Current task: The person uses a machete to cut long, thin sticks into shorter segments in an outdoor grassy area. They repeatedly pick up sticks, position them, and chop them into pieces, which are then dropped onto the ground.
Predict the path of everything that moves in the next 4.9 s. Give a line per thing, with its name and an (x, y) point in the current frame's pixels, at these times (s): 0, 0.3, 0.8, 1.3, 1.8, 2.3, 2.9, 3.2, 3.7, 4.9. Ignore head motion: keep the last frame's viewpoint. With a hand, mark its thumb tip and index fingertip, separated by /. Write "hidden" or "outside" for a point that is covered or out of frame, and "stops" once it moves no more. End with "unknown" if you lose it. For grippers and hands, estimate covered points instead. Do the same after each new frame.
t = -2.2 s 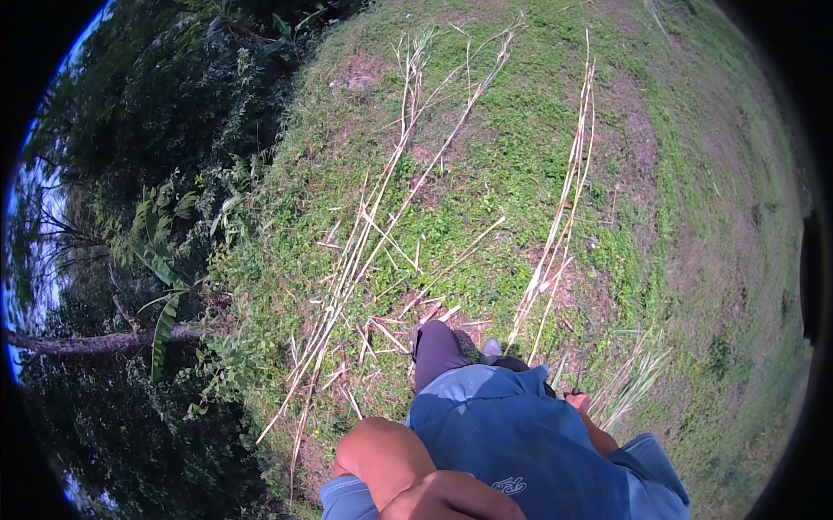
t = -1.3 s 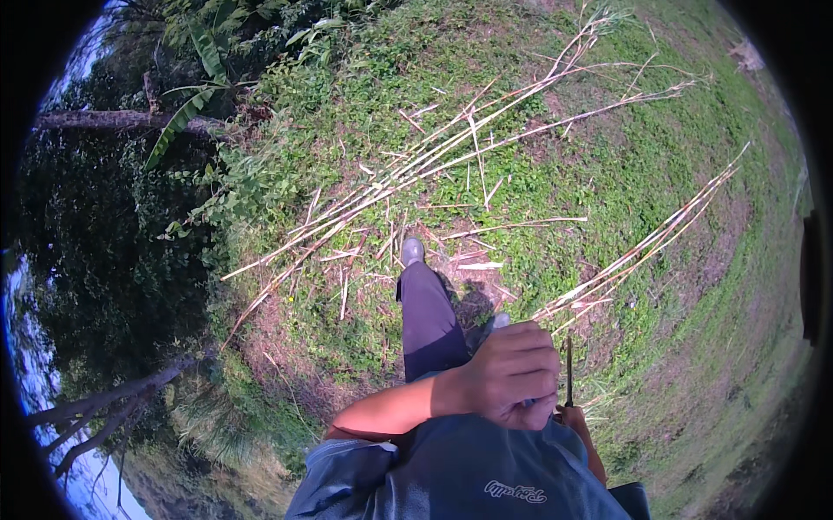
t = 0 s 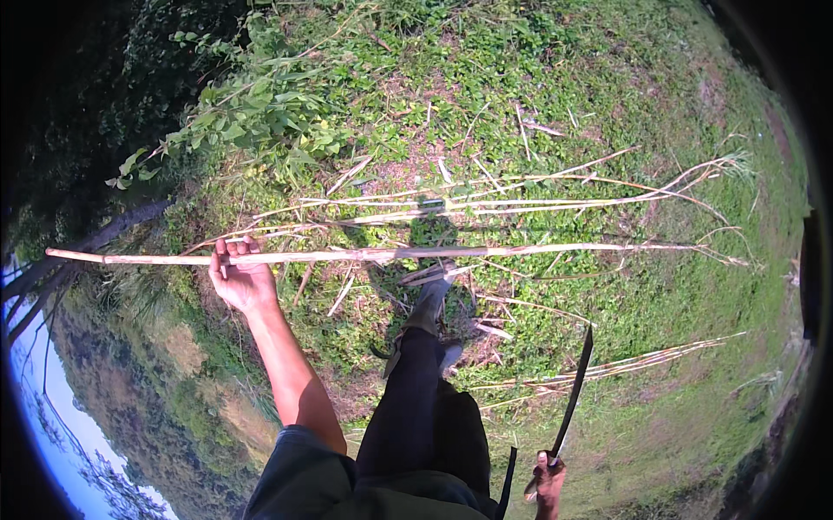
machete with wooden handle: (571, 403) (587, 422) (573, 477) (450, 495) (366, 508) (365, 493) (507, 481) (344, 475) (453, 505) (516, 485)
long pale cane stalk with forked tip: (404, 253) outside hidden outside outside outside outside outside hidden hidden
left hand: (217, 252)/(226, 239) (73, 412)/(65, 380) unknown
right hand: (541, 457)/(542, 461) (538, 470)/(538, 468) (560, 506)/(551, 502) outside outside outside (467, 513)/(448, 500) outside outside (504, 517)/(499, 516)

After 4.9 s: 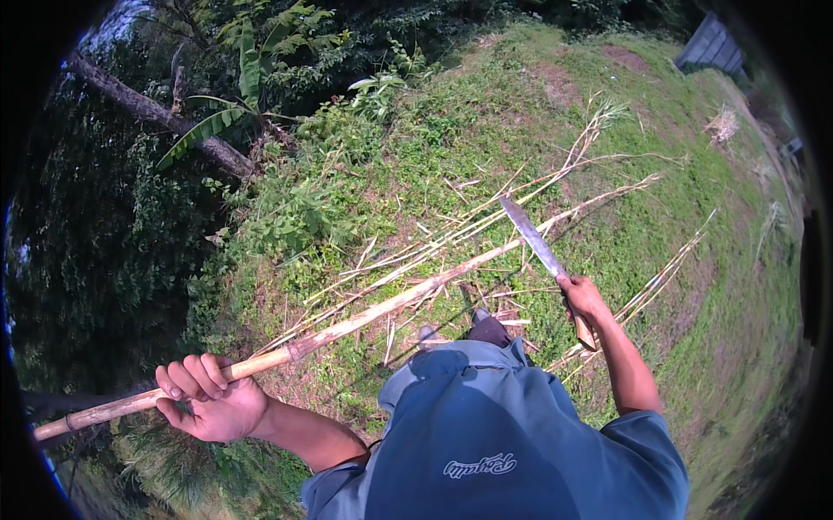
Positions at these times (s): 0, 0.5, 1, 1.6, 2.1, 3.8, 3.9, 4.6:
machete with wooden handle: (544, 255) (517, 263) (493, 261) (555, 247) (546, 228) (449, 290) (458, 283) (486, 282)
long pale cane stalk with forked tip: (397, 302) (408, 304) (412, 302) (436, 307) (444, 299) (463, 319) (461, 321) (463, 331)
left hand: (155, 404)/(177, 401) (119, 398)/(131, 392) (141, 406)/(149, 404) (164, 430)/(173, 437) (367, 351)/(350, 346) (410, 368)/(399, 363) (410, 370)/(396, 366) (426, 372)/(401, 378)
right hand: (560, 275)/(566, 293) (541, 295)/(542, 313) (515, 291)/(514, 310) (527, 254)/(525, 256) (519, 259)/(521, 261) (501, 330)/(501, 321) stops

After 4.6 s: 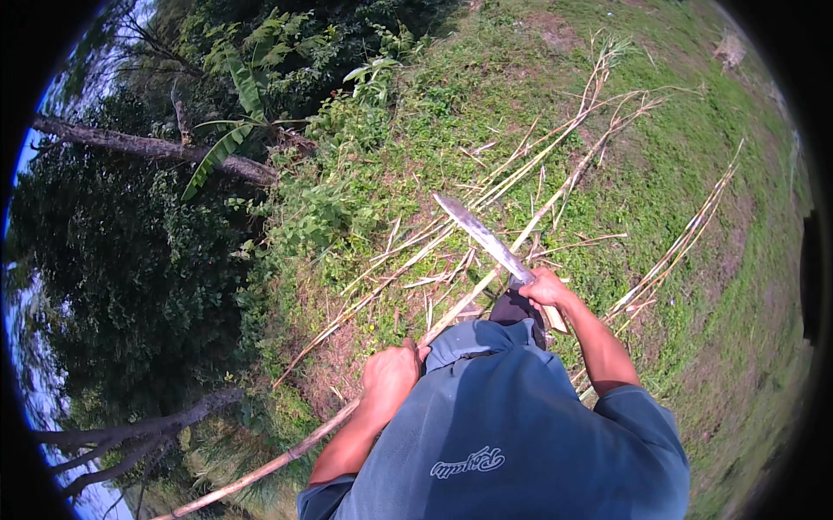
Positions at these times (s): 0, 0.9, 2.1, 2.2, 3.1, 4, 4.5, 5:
machete with wooden handle: (495, 248) (489, 201) (549, 170) (560, 168) (545, 132) (622, 90) (619, 94) (582, 97)
long pale cane stalk with forked tip: (462, 304) (456, 304) (475, 252) (478, 250) (493, 190) (499, 223) (503, 218) (493, 234)
left hand: (427, 350)/(405, 358) (441, 326)/(428, 338) (393, 333)/(369, 340) (386, 343)/(361, 350) (466, 255)/(450, 235) (479, 264)/(490, 261) (443, 315)/(435, 299) (434, 327)/(447, 334)
right hand: (523, 293)/(523, 290) (479, 249)/(490, 249) (513, 217)/(520, 221) (520, 212)/(527, 217) (486, 215)/(505, 210) (562, 143)/(574, 145) (570, 136)/(576, 136) (536, 139)/(544, 142)

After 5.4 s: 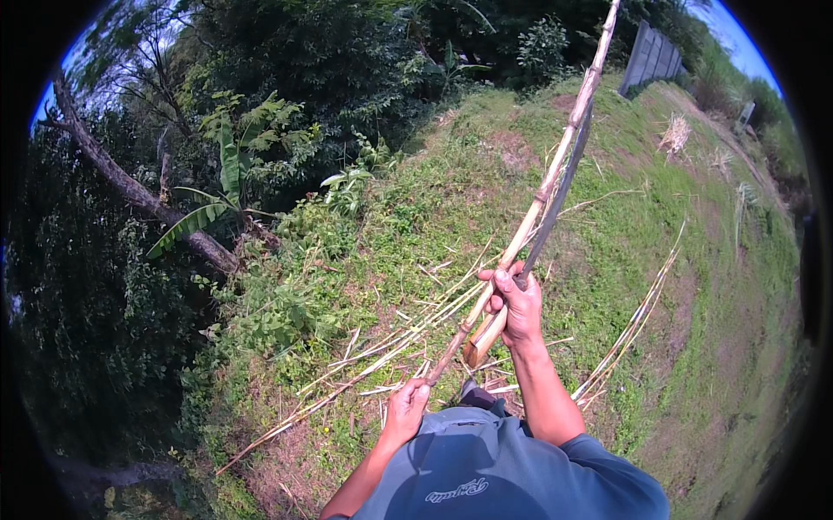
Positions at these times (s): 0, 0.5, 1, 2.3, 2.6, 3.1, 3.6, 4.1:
machete with wooden handle: (553, 211) (634, 142) (557, 108) (489, 192) (531, 143) (521, 159) (488, 221) (490, 213)
long pale cane stalk with forked tip: (506, 260) (512, 229) (528, 221) (533, 216) (539, 226) (532, 231) (526, 223) (526, 225)
left hand: (423, 389)/(430, 395) (425, 395)/(422, 420) (436, 395)/(435, 417) (438, 390)/(438, 413) (443, 389)/(440, 411) (430, 386)/(425, 406) (432, 382)/(431, 398) (451, 370)/(437, 382)
right hand: (502, 272)/(509, 276) (578, 171)/(584, 179) (589, 165)/(579, 184) (553, 215)/(557, 226) (580, 182)/(582, 203) (571, 203)/(569, 221) (553, 238)/(559, 248) (552, 233)/(558, 243)

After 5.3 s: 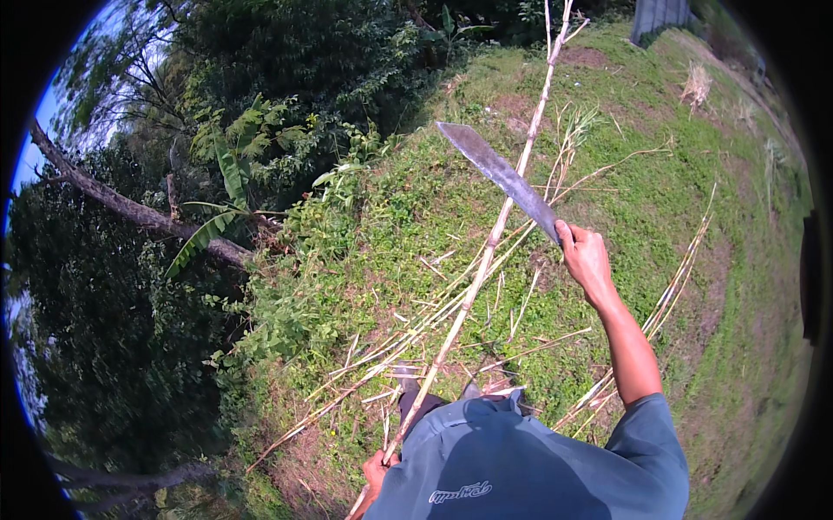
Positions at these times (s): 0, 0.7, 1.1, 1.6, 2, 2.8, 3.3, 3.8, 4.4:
machete with wooden handle: (510, 185) (404, 261) (383, 282) (409, 212) (386, 277) (370, 292) (363, 288) (357, 357) (479, 212)
long pale cane stalk with forked tip: (488, 253) (438, 259) (428, 261) (439, 256) (431, 270) (424, 280) (414, 274) (413, 271) (456, 301)
left hand: (395, 457)/(388, 463) (385, 435)/(384, 443) (382, 443)/(381, 457) (390, 453)/(390, 464) (402, 459)/(401, 467) (388, 454)/(387, 465) (393, 450)/(392, 454) (385, 456)/(385, 456) (386, 461)/(382, 465)
right hand: (560, 222)/(566, 243) (465, 285)/(478, 295) (450, 293)/(468, 298) (469, 250)/(484, 267) (450, 294)/(468, 297) (434, 306)/(454, 308) (432, 298)/(450, 301) (420, 346)/(442, 343) (489, 240)/(452, 257)

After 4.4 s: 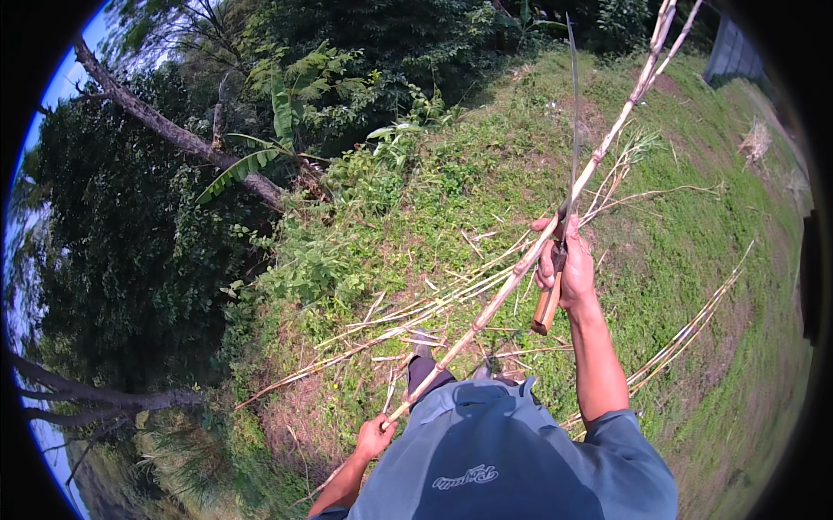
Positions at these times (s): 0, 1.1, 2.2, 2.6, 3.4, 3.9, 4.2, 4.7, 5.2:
machete with wooden handle: (573, 188) (451, 274) (453, 316) (533, 198) (547, 205) (532, 221) (508, 253) (600, 148) (550, 213)
long pale cane stalk with forked tip: (518, 273) (508, 266) (509, 278) (512, 272) (531, 277) (519, 291) (522, 296) (532, 290) (528, 288)
left hand: (395, 424)/(389, 428) (418, 396)/(413, 404) (426, 386)/(424, 387) (407, 401)/(403, 403) (411, 411)/(406, 417) (413, 410)/(405, 419) (417, 410)/(412, 416) (412, 408)/(402, 413) (412, 409)/(403, 418)
right hand: (578, 217)/(535, 225) (518, 300)/(531, 307) (512, 330)/(525, 334) (577, 251)/(578, 269) (600, 254)/(602, 270) (583, 270)/(587, 287) (566, 286)/(576, 303) (632, 203)/(628, 222) (603, 252)/(608, 270)

